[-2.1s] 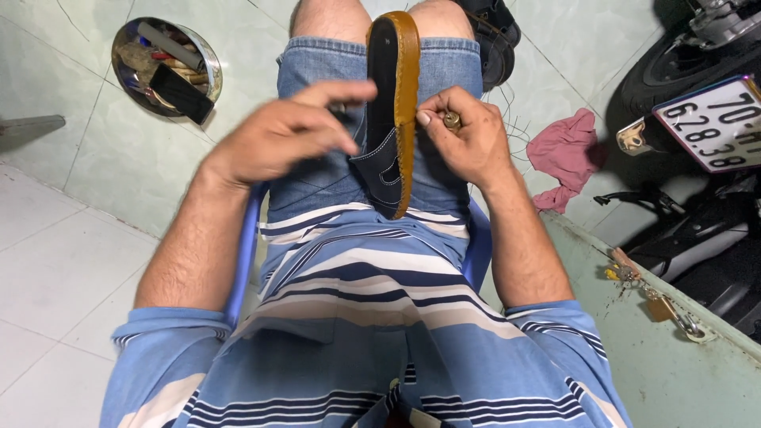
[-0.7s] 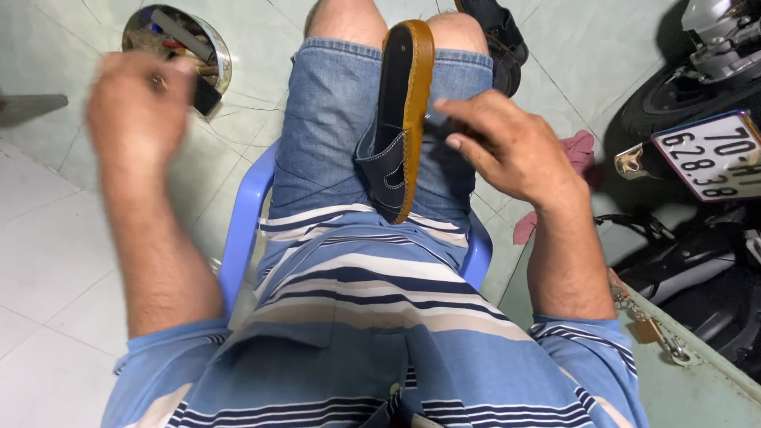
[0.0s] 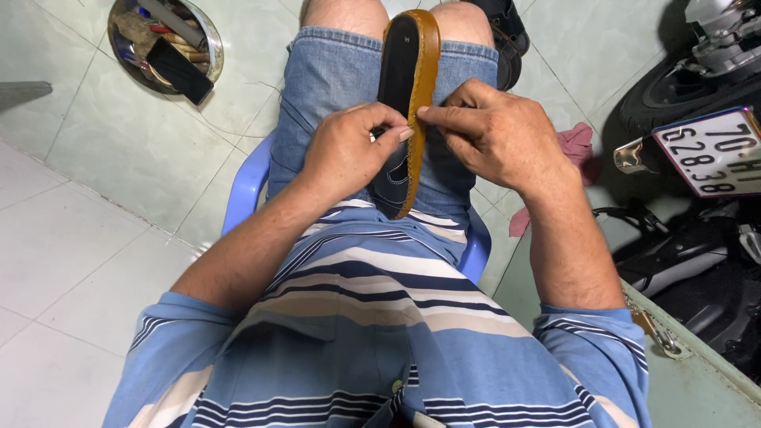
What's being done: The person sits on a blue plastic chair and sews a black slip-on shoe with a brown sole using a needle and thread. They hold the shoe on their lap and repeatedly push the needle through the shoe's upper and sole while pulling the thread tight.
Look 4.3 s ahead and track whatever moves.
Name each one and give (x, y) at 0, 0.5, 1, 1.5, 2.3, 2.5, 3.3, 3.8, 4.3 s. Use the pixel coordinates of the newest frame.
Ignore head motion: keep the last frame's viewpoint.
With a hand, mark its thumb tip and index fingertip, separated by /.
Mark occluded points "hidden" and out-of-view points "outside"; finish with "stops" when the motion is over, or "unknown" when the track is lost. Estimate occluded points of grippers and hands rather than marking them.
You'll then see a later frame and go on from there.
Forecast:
sewing awl with brass collar: (417, 114) (417, 114) (420, 116) (421, 115) (473, 127) (471, 128) (473, 122) (449, 117) (456, 120)
black sewing thread: (238, 132) (226, 129) (389, 123) (400, 122) (439, 115) (446, 118) (431, 117) (399, 119) (418, 118)
left hand: (409, 130)/(406, 128) (409, 129)/(413, 126) (386, 140)/(392, 138) (395, 125)/(438, 87) (392, 133)/(406, 94) (432, 133)/(440, 103) (383, 137)/(393, 111) (389, 108)/(393, 92) (372, 134)/(383, 123)
right hand: (450, 130)/(422, 109) (437, 128)/(425, 115) (437, 132)/(423, 114) (446, 139)/(427, 111) (439, 134)/(457, 97) (437, 140)/(461, 78) (448, 125)/(442, 130) (427, 109)/(429, 104) (460, 107)/(467, 81)

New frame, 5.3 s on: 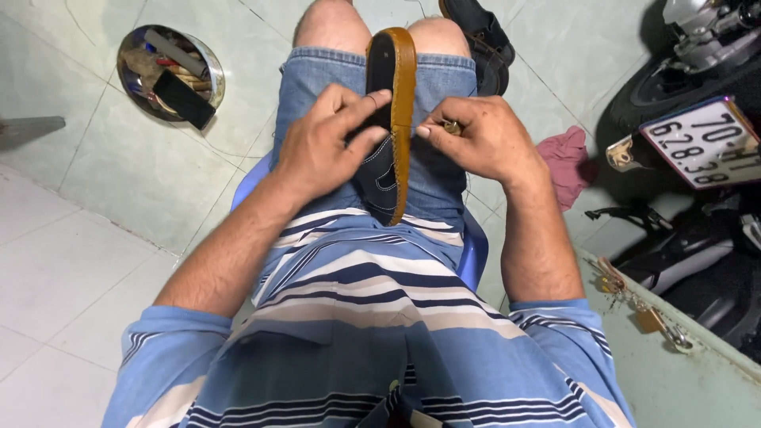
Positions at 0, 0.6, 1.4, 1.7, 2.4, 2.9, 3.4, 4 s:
sewing awl with brass collar: (451, 126) (400, 118) (404, 115) (405, 116) (400, 115) (406, 116) (460, 106) (405, 115)
black sewing thread: (407, 126) (305, 115) (240, 143) (236, 141) (232, 146) (387, 128) (398, 125) (394, 129)
left hand: (383, 137)/(390, 96) (252, 80)/(247, 74) (394, 129)/(395, 124) (398, 131)/(398, 123) (389, 134)/(391, 126) (383, 118)/(390, 103) (383, 120)/(395, 80) (389, 137)/(380, 122)
right hand: (416, 132)/(428, 132) (434, 134)/(406, 114) (441, 123)/(410, 108) (424, 128)/(411, 107) (417, 124)/(406, 111) (420, 127)/(408, 109) (480, 132)/(456, 104) (433, 128)/(410, 109)

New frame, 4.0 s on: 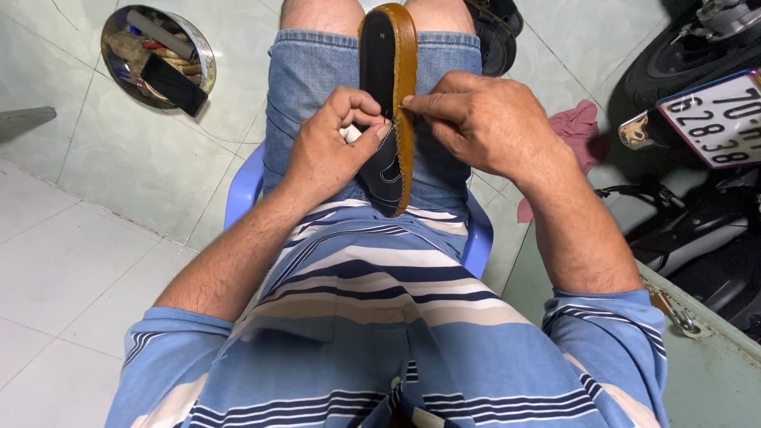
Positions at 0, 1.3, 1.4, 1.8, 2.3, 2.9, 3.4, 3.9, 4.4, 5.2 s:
sewing awl with brass collar: (402, 106) (438, 97) (474, 89) (470, 108) (435, 118) (584, 56) (456, 94) (446, 108) (448, 126) (423, 127)
black sewing thread: (390, 121) (419, 100) (442, 97) (417, 108) (387, 113) (413, 83) (416, 98) (403, 110) (400, 124) (390, 118)
left hand: (385, 130)/(375, 114) (392, 103)/(414, 67) (392, 98)/(412, 67) (408, 131)/(389, 67) (382, 132)/(380, 74) (362, 129)/(372, 120) (311, 112)/(332, 129) (375, 105)/(383, 85) (379, 160)/(380, 108) (384, 127)/(378, 85)
right hand: (432, 119)/(407, 99) (470, 125)/(436, 93) (503, 114)/(472, 82) (433, 112)/(440, 116) (411, 118)/(393, 111) (574, 38)/outside (433, 93)/(433, 87) (417, 112)/(418, 107) (411, 125)/(415, 113) (399, 127)/(403, 120)

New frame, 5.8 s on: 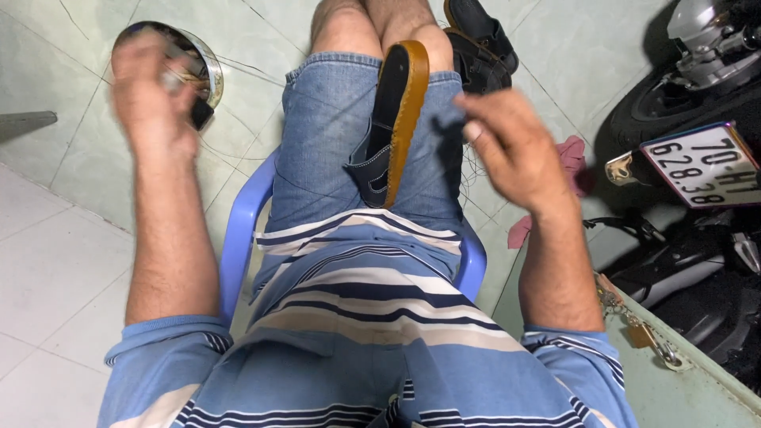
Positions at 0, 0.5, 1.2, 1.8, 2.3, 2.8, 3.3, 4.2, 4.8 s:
black slip-on shoe with brown sole: (392, 125) (390, 124) (401, 112) (406, 115) stops
sewing awl with brass collar: (413, 142) (401, 127) (425, 115) (422, 116) (419, 117) (418, 119) (478, 155) (427, 160) (426, 138)
black sewing thread: (285, 88) (234, 157) (304, 109) (388, 131) (405, 121) (407, 124) (431, 130) (392, 147) (377, 127)
left hand: (184, 69)/(165, 40) (391, 142)/(393, 117) (419, 128)/(421, 121) (372, 140)/(371, 136) (394, 127)/(409, 95) (396, 127)/(421, 79) (391, 125)/(417, 97) (378, 145)/(389, 100) (369, 121)/(374, 95)
right hand: (468, 129)/(458, 97) (427, 143)/(409, 128) (444, 136)/(430, 116) (435, 135)/(420, 121) (431, 131)/(422, 117) (429, 134)/(419, 115) (457, 156)/(446, 113) (398, 158)/(400, 157) (401, 126)/(398, 116)

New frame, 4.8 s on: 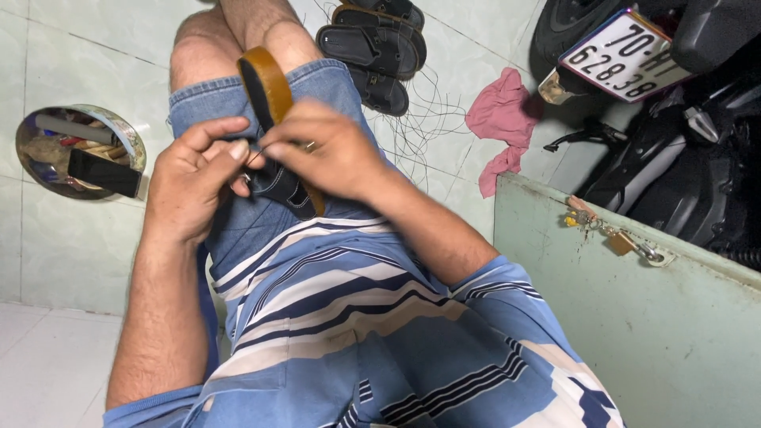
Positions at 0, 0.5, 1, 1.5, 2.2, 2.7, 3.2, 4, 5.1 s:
black slip-on shoe with brown sole: (281, 133) (277, 139) (263, 145) (269, 147) (264, 149) (264, 144) (276, 135) stops
sewing awl with brass collar: (308, 146) (323, 139) (338, 132) (351, 129) (314, 132) (281, 134) (300, 123) (298, 124) (356, 111)
black sewing thread: (256, 152) (302, 141) (284, 146) (300, 146) (180, 128) (172, 151) (196, 159) (275, 135) (303, 121)
left hand: (247, 148)/(245, 120) (259, 166)/(269, 148) (245, 167)/(263, 170) (272, 162)/(265, 126) (77, 124)/(82, 110) (274, 153)/(265, 132) (300, 131)/(296, 128) (269, 144)/(276, 131) (287, 154)/(265, 92)
right hand: (276, 144)/(269, 136) (359, 105)/(364, 59) (303, 132)/(313, 136) (316, 137)/(318, 134) (327, 134)/(302, 109) (311, 143)/(289, 134) (328, 134)/(304, 120) (312, 135)/(296, 122) (318, 125)/(326, 128)

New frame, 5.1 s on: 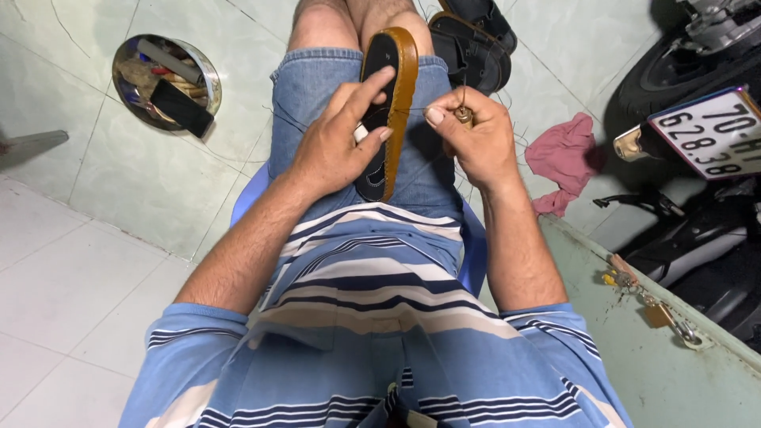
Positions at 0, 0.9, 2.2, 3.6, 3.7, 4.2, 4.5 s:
black slip-on shoe with brown sole: (385, 114) (386, 123) (395, 122) (381, 108) (382, 106) (382, 106) (369, 126)
sewing awl with brass collar: (464, 113) (601, 77) (446, 127) (407, 97) (415, 95) (414, 94) (379, 111)
black sewing thread: (411, 109) (409, 115) (400, 119) (302, 86) (306, 92) (312, 88) (225, 179)
left hand: (385, 135)/(389, 73) (359, 126)/(370, 118) (377, 119)/(386, 95) (399, 109)/(401, 104) (411, 108)/(411, 102) (410, 110)/(410, 105) (369, 127)/(372, 121)
right hand: (425, 117)/(429, 121) (581, 46)/(615, 15) (416, 126)/(417, 126) (430, 115)/(410, 100) (436, 112)/(420, 95) (427, 105)/(416, 94) (401, 130)/(389, 116)

